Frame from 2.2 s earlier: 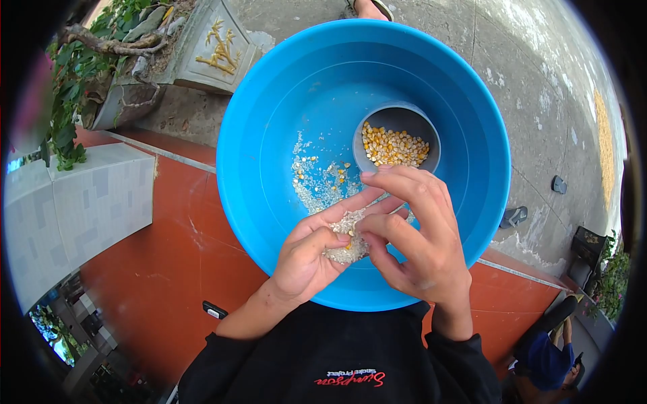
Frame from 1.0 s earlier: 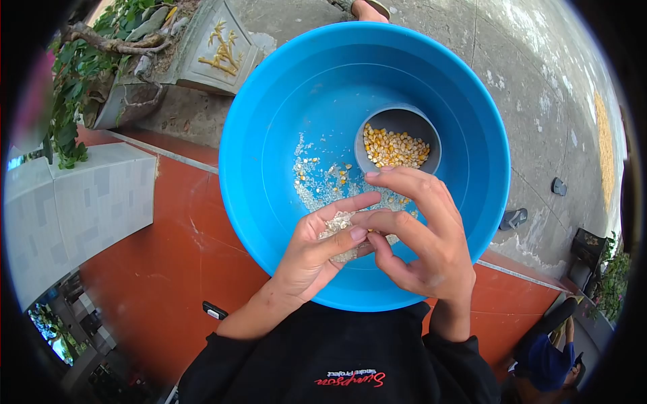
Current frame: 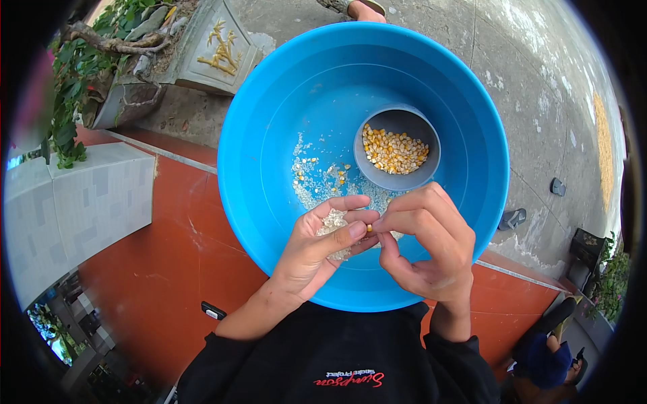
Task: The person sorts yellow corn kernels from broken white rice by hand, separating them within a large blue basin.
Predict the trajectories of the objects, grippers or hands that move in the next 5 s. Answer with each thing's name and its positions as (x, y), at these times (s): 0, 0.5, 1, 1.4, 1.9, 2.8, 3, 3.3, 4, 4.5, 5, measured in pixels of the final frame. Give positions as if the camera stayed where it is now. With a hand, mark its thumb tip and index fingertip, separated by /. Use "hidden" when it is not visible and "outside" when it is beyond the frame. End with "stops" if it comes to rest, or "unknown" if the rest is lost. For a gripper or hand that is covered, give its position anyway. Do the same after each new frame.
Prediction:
handful of broken rice and corn: (335, 228) (325, 230) (336, 238) (327, 239) (330, 240) (327, 239) (326, 238) (325, 236) (332, 238) (338, 238) (345, 233)
left hand: (357, 225)/(362, 197) (350, 232)/(349, 210) (346, 211)/(362, 191) (328, 209)/(347, 186) (328, 215)/(352, 188) (320, 212)/(348, 184) unknown
right hand: (386, 234)/(382, 225) (371, 243)/(368, 230) (401, 197)/(402, 187) (435, 322)/(408, 322) outside outside outside outside/(376, 368) (346, 245)/(349, 231) (350, 245)/(353, 227) (367, 232)/(371, 218)

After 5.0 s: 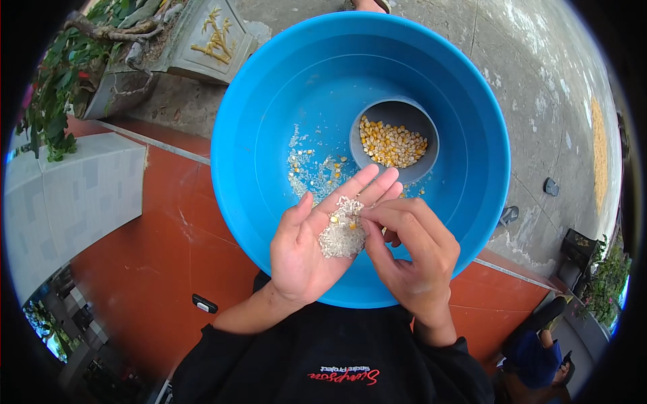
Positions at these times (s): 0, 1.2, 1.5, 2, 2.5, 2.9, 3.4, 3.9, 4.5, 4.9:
left hand: (300, 186)/(374, 166) (291, 185)/(363, 156) (291, 186)/(367, 157) (315, 186)/(383, 171) (313, 184)/(371, 165) (349, 209)/(356, 168) (293, 197)/(304, 169) (344, 244)/(355, 231) (369, 252)/(350, 259) (310, 190)/(342, 195)
right hand: (364, 228)/(370, 214) (361, 229)/(354, 213) (356, 228)/(361, 217) (357, 240)/(354, 224) (389, 209)/(396, 199) (414, 195)/(433, 159) (427, 204)/(435, 171) (414, 217)/(412, 193) (406, 220)/(408, 202) (376, 228)/(379, 214)

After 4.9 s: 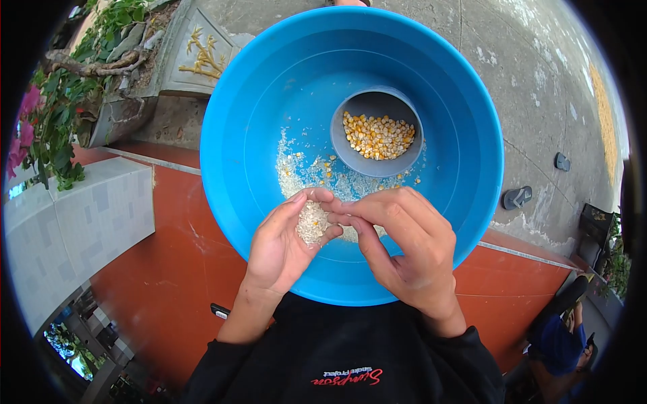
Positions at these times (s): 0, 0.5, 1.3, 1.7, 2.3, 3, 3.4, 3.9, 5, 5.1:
handful of broken rice and corn: (312, 223) (323, 219) (323, 215) (319, 213) (329, 217) stops
left hand: (294, 192)/(326, 193) (310, 196)/(342, 166) (327, 236)/(336, 159) (288, 201)/(337, 153) (303, 192)/(346, 153) (309, 198)/(343, 156) (304, 198)/(345, 156) (334, 237)/(345, 158) (305, 240)/(350, 156) (306, 238)/(346, 157)
right hand: (357, 223)/(353, 209) (340, 248)/(339, 233) (388, 191)/(391, 173) (339, 242)/(335, 227) (351, 240)/(356, 233) (358, 218)/(358, 205) (342, 235)/(345, 223) (375, 211)/(376, 189) (345, 233)/(338, 221) (346, 231)/(338, 219)

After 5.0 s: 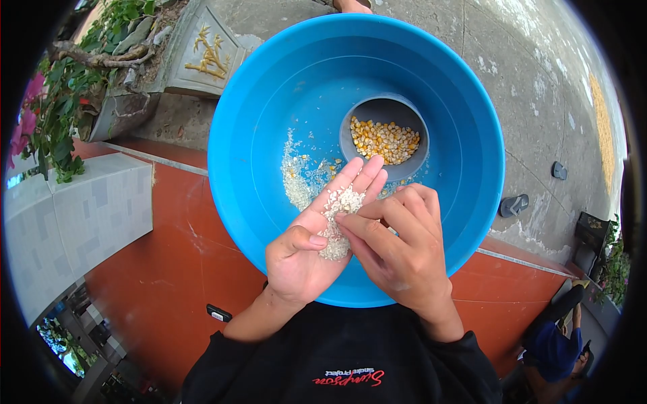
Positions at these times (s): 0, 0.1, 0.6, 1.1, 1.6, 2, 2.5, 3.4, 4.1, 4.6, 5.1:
handful of broken rice and corn: (338, 221) (337, 220) (341, 225) (338, 233) (342, 244) (340, 243) (334, 243) (349, 243) hidden hidden hidden
left hand: (318, 239)/(358, 160) (318, 238)/(355, 160) (318, 218)/(358, 162) (316, 216)/(366, 167) (334, 229)/(377, 174) (330, 233)/(376, 177) (327, 233)/(374, 176) (347, 219)/(379, 203) (308, 197)/(301, 160) (342, 276)/(356, 244) (294, 212)/(304, 176)
right hand: (353, 234)/(348, 222) (354, 232)/(347, 220) (390, 199)/(395, 187) (363, 222)/(360, 206) (373, 219)/(369, 215) (373, 223)/(364, 220) (350, 227)/(343, 227) (389, 198)/(386, 182) (372, 217)/(348, 191) (363, 235)/(341, 220) (384, 231)/(368, 218)

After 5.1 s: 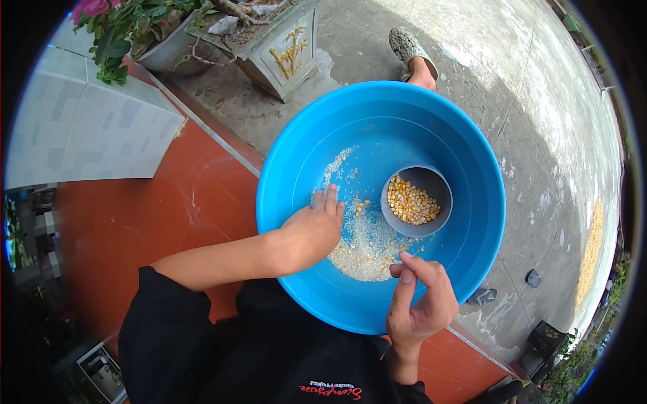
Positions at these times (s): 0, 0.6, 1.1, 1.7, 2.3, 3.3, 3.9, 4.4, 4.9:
left hand: (315, 228)/(336, 201) (380, 283)/(401, 263) (376, 293)/(375, 285) (380, 305)/(376, 306) (373, 302)/(368, 306) (387, 268)/(379, 286) (356, 214)/(380, 227) (364, 217)/(391, 232) (363, 217)/(392, 231)
right hand: (405, 268)/(404, 253) (434, 266)/(430, 253) (411, 269)/(407, 255) (393, 273)/(387, 257) (381, 274)/(371, 259) (384, 273)/(375, 256) (361, 268)/(357, 253) (362, 265)/(363, 258) (371, 262)/(371, 259)

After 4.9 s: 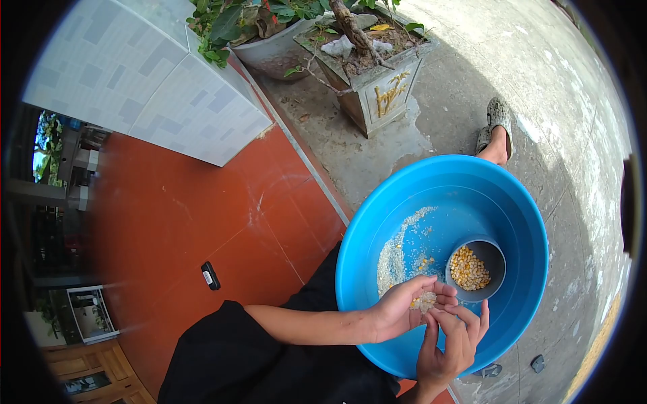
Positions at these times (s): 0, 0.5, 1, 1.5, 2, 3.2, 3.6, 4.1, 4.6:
handful of broken rice and corn: (424, 301) (423, 302) (423, 302) (427, 272) (435, 284) (437, 293) (439, 305) (435, 297) (438, 307)
left hand: (433, 275)/(451, 293) (432, 275)/(452, 291) (433, 275)/(453, 292) (426, 238)/(463, 246) (439, 249)/(472, 260) (440, 255)/(473, 266) (446, 272)/(480, 282) (443, 263)/(475, 270) (455, 273)/(480, 280)
right hand: (431, 316)/(434, 314) (436, 316)/(435, 309) (427, 317)/(433, 318) (454, 315)/(464, 303) (461, 310)/(476, 297) (447, 308)/(459, 295) (446, 310)/(455, 305) (475, 311)/(504, 297) (441, 310)/(456, 298)

